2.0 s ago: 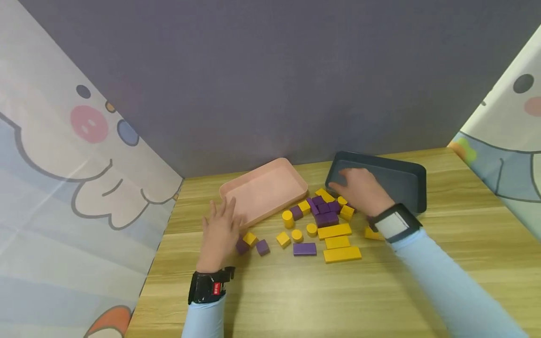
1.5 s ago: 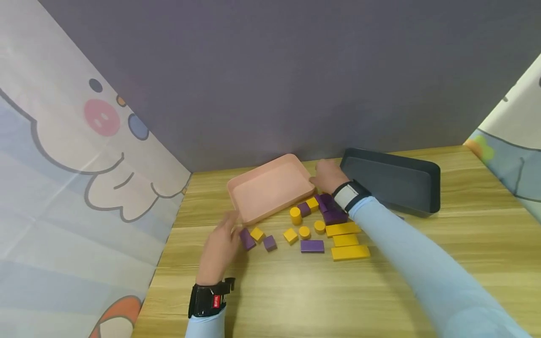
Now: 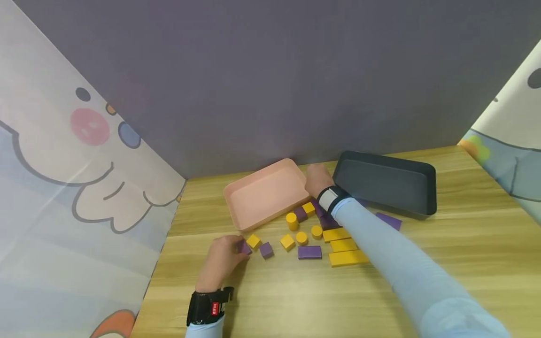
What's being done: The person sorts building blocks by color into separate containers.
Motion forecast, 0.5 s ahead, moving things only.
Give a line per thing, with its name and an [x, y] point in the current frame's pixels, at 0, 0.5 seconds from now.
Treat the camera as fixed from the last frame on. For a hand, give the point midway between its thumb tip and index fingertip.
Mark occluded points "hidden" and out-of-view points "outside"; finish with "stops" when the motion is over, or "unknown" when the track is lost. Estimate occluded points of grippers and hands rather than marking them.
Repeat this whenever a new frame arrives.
short purple rectangular block: [244, 248] [235, 220]
left hand: [246, 256] [235, 223]

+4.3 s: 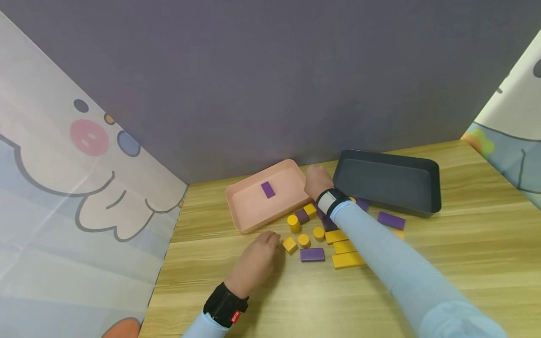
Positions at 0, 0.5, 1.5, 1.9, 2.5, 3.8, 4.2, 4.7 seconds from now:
left hand: [277, 248] [261, 217] [256, 194] [256, 195] [287, 208] [324, 268] [321, 276] [322, 274]

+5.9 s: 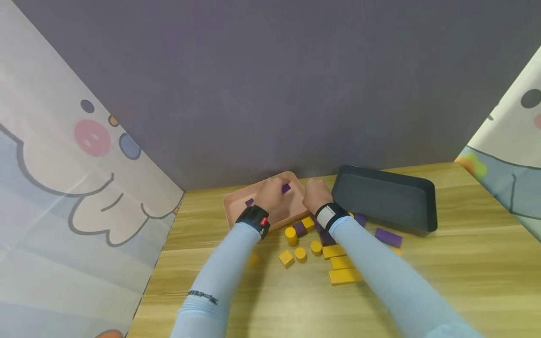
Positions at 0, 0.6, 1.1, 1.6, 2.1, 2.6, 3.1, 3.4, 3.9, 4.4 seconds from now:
purple cube: [300, 229] [300, 229] [300, 229] [300, 229] [302, 229] hidden hidden hidden [300, 219] [276, 193]
left hand: [289, 188] [290, 190] [290, 194] [297, 193] [306, 232] [304, 237] [304, 237] [304, 237] [302, 228] [281, 202]

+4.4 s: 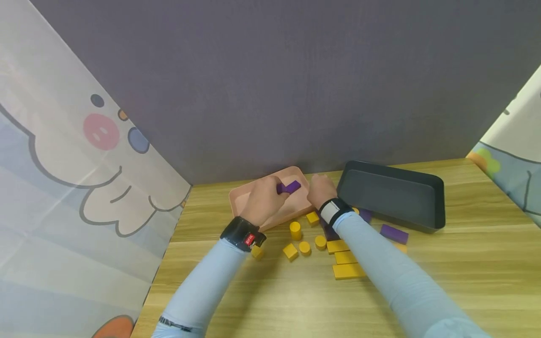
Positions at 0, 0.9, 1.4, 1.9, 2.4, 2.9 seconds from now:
purple cube: [281, 188] [288, 201] [287, 206] stops
left hand: [285, 196] [289, 211] [283, 200] [227, 198] [233, 222] [233, 224]

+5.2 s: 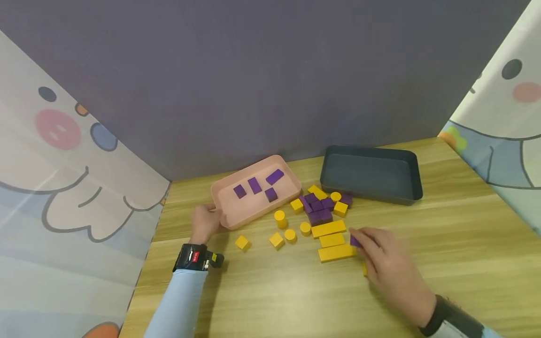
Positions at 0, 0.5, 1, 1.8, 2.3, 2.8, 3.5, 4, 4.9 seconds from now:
flat purple rectangular block: [357, 241] [351, 247] [365, 250] [359, 290] [358, 265] [355, 255] [358, 254] [369, 242] [322, 179]
long yellow cylinder block: [366, 269] [372, 297] [385, 323] hidden hidden hidden hidden [375, 269] [387, 274]
right hand: [357, 238] [350, 251] [345, 265] [348, 330] [354, 282] [353, 272] [352, 270] [363, 255] [315, 196]

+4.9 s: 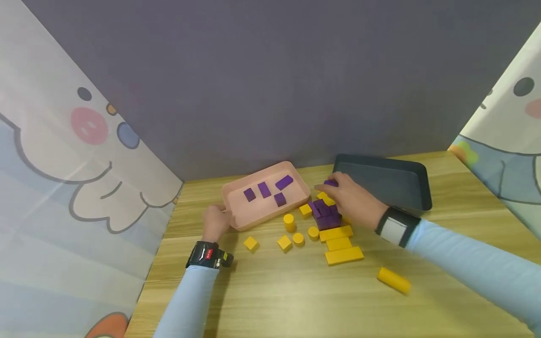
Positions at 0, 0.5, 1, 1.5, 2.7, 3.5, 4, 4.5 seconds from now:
flat purple rectangular block: [331, 183] [285, 187] [287, 191] [292, 196] stops
purple cube: hidden hidden hidden hidden [356, 206] [356, 208] [355, 204] [315, 179]
right hand: [324, 200] [281, 191] [284, 194] [294, 182] [361, 213] [354, 215] [354, 209] [314, 182]

